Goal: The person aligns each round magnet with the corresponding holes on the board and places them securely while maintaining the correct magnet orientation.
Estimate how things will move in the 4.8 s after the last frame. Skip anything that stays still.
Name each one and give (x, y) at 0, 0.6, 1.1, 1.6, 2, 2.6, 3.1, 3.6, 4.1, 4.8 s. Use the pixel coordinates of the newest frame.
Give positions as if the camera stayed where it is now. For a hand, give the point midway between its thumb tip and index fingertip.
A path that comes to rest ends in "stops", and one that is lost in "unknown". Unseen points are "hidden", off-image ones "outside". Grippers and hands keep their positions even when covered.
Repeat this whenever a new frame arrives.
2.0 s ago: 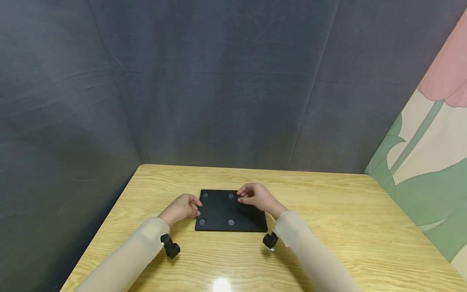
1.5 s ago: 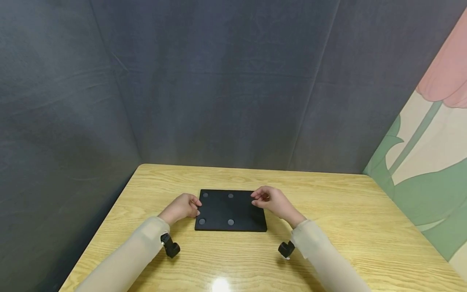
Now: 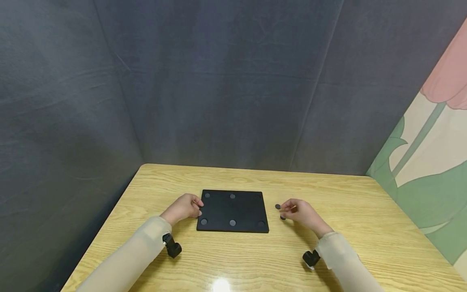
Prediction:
round dark gray magnet: (283, 217) (283, 217) (283, 217) (283, 217) (283, 217) (283, 216) (278, 208) (274, 207) (269, 212) (263, 217)
right hand: (286, 212) (287, 214) (288, 218) (288, 218) (288, 218) (289, 216) (285, 209) (280, 208) (275, 212) (269, 218)

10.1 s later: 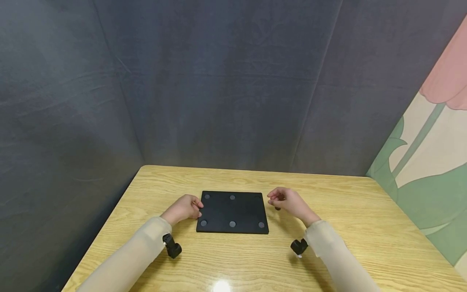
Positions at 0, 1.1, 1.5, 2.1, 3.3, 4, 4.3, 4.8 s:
round dark gray magnet: (278, 208) (278, 208) (278, 208) (278, 207) (278, 207) (275, 204) (272, 200) (266, 197)
right hand: (275, 200) (282, 200) (281, 205) (282, 208) (283, 209) (280, 204) (277, 201) (272, 198)

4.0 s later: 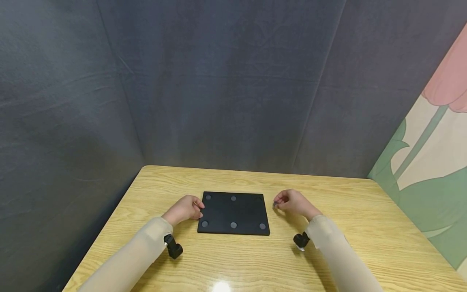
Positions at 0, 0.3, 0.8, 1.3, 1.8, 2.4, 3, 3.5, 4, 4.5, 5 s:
round dark gray magnet: (276, 205) (273, 202) (267, 198) (262, 195) (260, 194) (259, 198) stops
right hand: (282, 205) (278, 202) (273, 199) (267, 195) (264, 194) (263, 197) stops

